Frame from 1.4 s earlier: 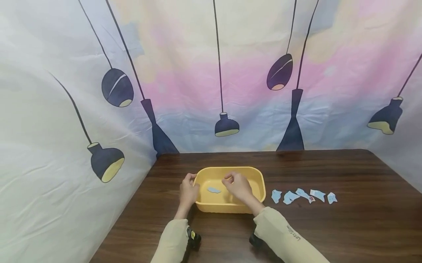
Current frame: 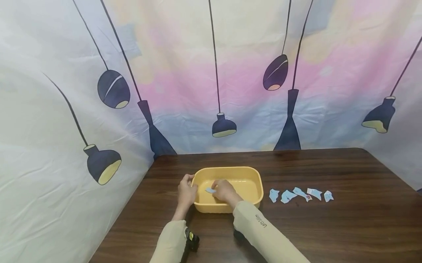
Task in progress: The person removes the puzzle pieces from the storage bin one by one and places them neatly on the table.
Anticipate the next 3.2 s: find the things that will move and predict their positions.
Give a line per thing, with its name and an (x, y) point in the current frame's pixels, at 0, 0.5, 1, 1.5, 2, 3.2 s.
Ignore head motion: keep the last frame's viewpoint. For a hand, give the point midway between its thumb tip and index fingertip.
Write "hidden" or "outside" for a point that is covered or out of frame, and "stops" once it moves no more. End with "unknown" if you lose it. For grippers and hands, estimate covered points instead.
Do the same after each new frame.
light blue puzzle piece: (210, 191) (210, 194) (212, 192) (213, 189) (219, 182) (257, 172)
right hand: (207, 194) (209, 195) (210, 195) (208, 193) (215, 187) (251, 176)

